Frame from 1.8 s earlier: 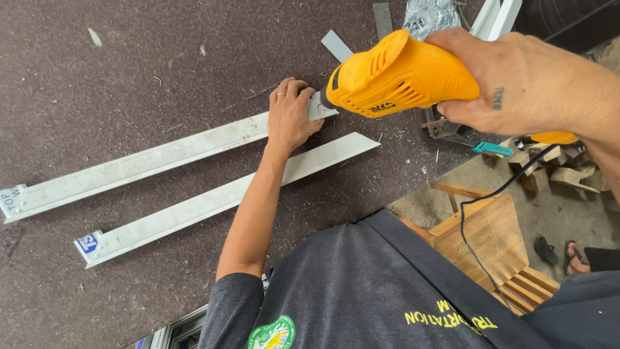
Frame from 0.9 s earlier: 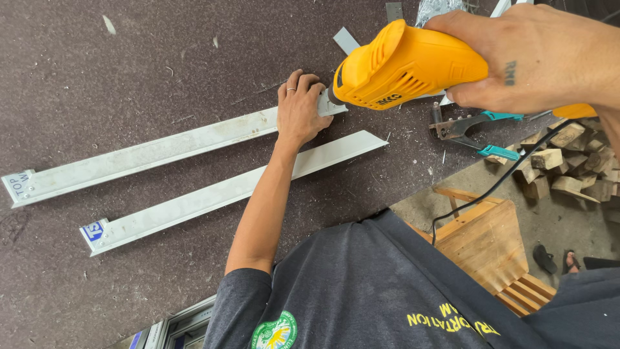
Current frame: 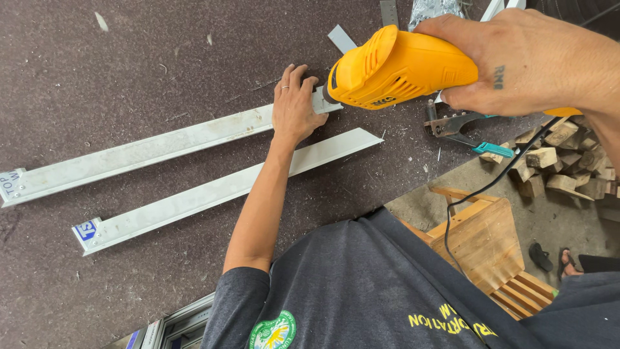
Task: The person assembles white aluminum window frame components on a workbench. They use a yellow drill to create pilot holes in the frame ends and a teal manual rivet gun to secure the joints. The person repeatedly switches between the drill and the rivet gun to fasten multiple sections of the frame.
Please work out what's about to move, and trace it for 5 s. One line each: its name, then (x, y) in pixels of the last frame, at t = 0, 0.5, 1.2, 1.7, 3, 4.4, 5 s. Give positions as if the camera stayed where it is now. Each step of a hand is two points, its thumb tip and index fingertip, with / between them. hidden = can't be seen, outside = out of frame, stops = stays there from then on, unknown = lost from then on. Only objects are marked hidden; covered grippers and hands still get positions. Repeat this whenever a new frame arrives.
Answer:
yellow electric drill: (405, 68) (402, 69) outside outside (374, 3) stops
right hand: (452, 99)/(428, 30) (450, 97)/(421, 28) (489, 49)/outside (380, 27)/(377, 19) (416, 23)/(419, 24) (360, 109)/(369, 89) (457, 150)/(467, 135)

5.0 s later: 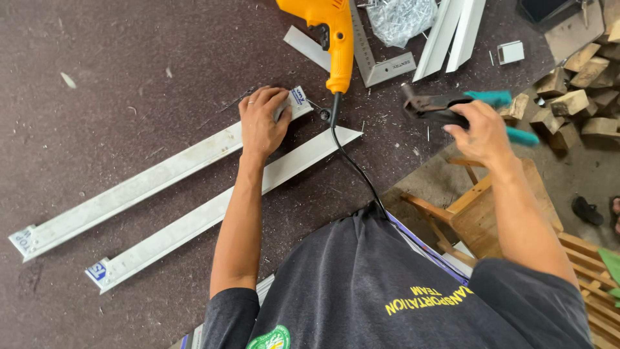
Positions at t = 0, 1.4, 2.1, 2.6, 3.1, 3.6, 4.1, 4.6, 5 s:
teal-handled manual rivet gun: (455, 110) (350, 122) (332, 144) (329, 142) (330, 142) (327, 147) (321, 133) stops
left hand: (288, 109)/(287, 97) (290, 125)/(291, 120) (293, 115)/(320, 115) (292, 118)/(320, 118) (293, 117)/(317, 112) (285, 111)/(312, 114) (283, 111)/(309, 110) stops
right hand: (446, 126)/(454, 108) (325, 110)/(328, 92) (339, 192)/(343, 178) (347, 186)/(345, 173) (354, 186)/(330, 144) (337, 187)/(340, 178) (321, 168)/(330, 139) (337, 165)/(327, 137) (331, 178)/(335, 173)

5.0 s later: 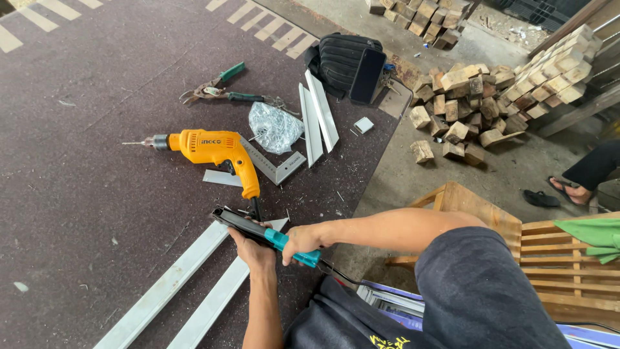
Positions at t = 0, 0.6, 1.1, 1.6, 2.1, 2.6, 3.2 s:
teal-handled manual rivet gun: (263, 235) (259, 224) (262, 232) (297, 226) (339, 232) (314, 233) (348, 237)
left hand: (228, 229)/(247, 219) (228, 225)/(243, 211) (225, 226)/(244, 217) (277, 228)/(285, 222) (332, 237)/(334, 231) (304, 225)/(315, 226) (335, 223)/(341, 230)
right hand: (285, 263)/(289, 258) (279, 242)/(269, 224) (288, 259)/(288, 253) (354, 241)/(334, 235) (353, 237)/(349, 227) (327, 242)/(326, 213) (363, 239)/(365, 226)

